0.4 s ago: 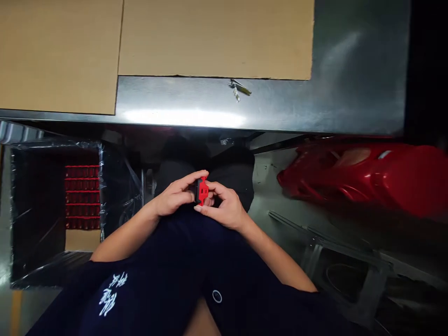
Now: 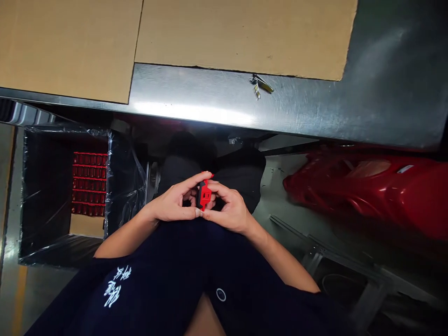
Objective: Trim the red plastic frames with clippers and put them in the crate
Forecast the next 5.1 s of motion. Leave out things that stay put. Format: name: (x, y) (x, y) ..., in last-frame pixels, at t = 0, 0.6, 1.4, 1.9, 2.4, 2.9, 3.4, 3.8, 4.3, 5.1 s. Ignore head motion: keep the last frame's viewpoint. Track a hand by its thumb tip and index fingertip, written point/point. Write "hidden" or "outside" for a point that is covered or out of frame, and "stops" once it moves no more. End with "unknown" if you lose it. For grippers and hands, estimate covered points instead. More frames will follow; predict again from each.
red plastic frame: (204, 195) (205, 201) (206, 185) (208, 191) (206, 195) (207, 195) (210, 197) (213, 202) (209, 196) (200, 192)
left hand: (204, 213)/(212, 173) (205, 218)/(213, 176) (196, 196)/(203, 162) (210, 207)/(212, 167) (212, 211)/(209, 171) (211, 207)/(206, 171) (214, 208)/(197, 196) (218, 214)/(200, 192) (217, 219)/(198, 164) (204, 216)/(198, 181)
right hand: (198, 212)/(199, 193) (214, 210)/(207, 203) (207, 205)/(203, 197) (200, 206)/(198, 199) (206, 202)/(202, 204) (215, 197)/(211, 190) (205, 206)/(206, 196) (214, 207)/(206, 198) (216, 195)/(207, 200) (216, 195)/(209, 187)

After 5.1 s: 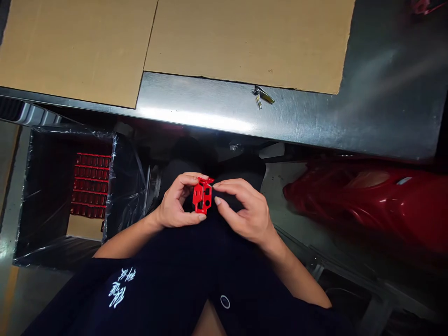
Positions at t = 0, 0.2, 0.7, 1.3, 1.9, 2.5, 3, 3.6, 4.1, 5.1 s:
red plastic frame: (202, 196) (202, 200) (206, 208) (206, 210) (207, 213) (208, 214) (206, 214) (208, 215) (208, 217) (204, 210)
left hand: (206, 220)/(201, 185) (210, 218)/(195, 183) (211, 215)/(209, 195) (211, 218)/(210, 199) (211, 220)/(211, 198) (211, 222)/(211, 199) (209, 223)/(209, 199) (211, 225)/(212, 200) (210, 225)/(213, 201) (210, 227)/(208, 187)
right hand: (218, 199)/(211, 191) (211, 204)/(206, 198) (208, 201)/(201, 203) (211, 202)/(205, 213) (210, 206)/(210, 218) (214, 209)/(215, 223) (207, 206)/(210, 221) (216, 211)/(217, 226) (216, 213)/(220, 229) (218, 209)/(214, 215)

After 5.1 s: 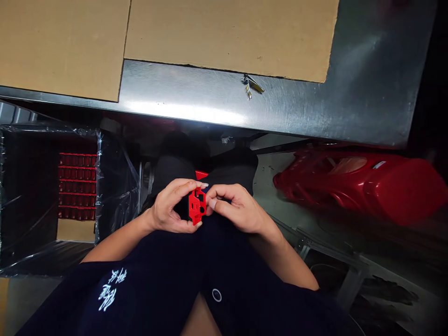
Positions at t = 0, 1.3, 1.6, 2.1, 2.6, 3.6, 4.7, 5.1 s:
red plastic frame: (197, 205) (201, 211) stops
left hand: (203, 222)/(199, 182) (202, 221)/(208, 190) (202, 222)/(211, 191) stops
right hand: (211, 203)/(207, 210) (205, 201)/(218, 212) (210, 203)/(221, 213) (211, 206)/(220, 214) (207, 203)/(220, 213) (207, 204)/(218, 214) stops

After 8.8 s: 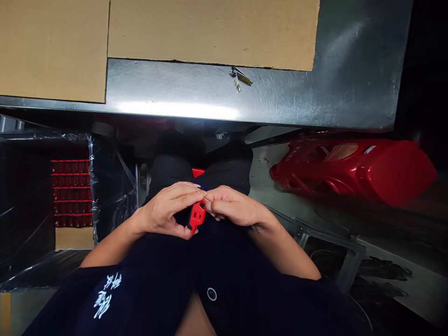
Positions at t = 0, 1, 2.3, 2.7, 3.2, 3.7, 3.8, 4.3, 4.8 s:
red plastic frame: (197, 215) (197, 215) (175, 199) (176, 201) (198, 210) (195, 209) (195, 209) (194, 207) (197, 204)
metal nail clippers: (241, 77) (241, 77) (235, 82) (253, 90) (208, 221) (198, 221) (199, 221) (201, 217) (207, 207)
left hand: (198, 227)/(208, 192) (198, 228)/(209, 193) (179, 226)/(177, 179) (184, 228)/(179, 180) (199, 219)/(203, 186) (199, 221)/(195, 185) stops
right hand: (208, 209)/(217, 216) (202, 206)/(217, 213) (236, 90)/(245, 86) (258, 92)/(259, 92) (216, 229)/(217, 227) (211, 229)/(211, 227) (210, 229)/(210, 227) (210, 223)/(208, 222) (214, 212)/(213, 214)

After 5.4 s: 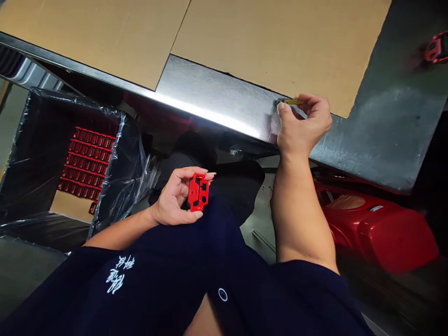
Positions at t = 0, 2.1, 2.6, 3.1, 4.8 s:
metal nail clippers: (289, 103) hidden (283, 95) stops

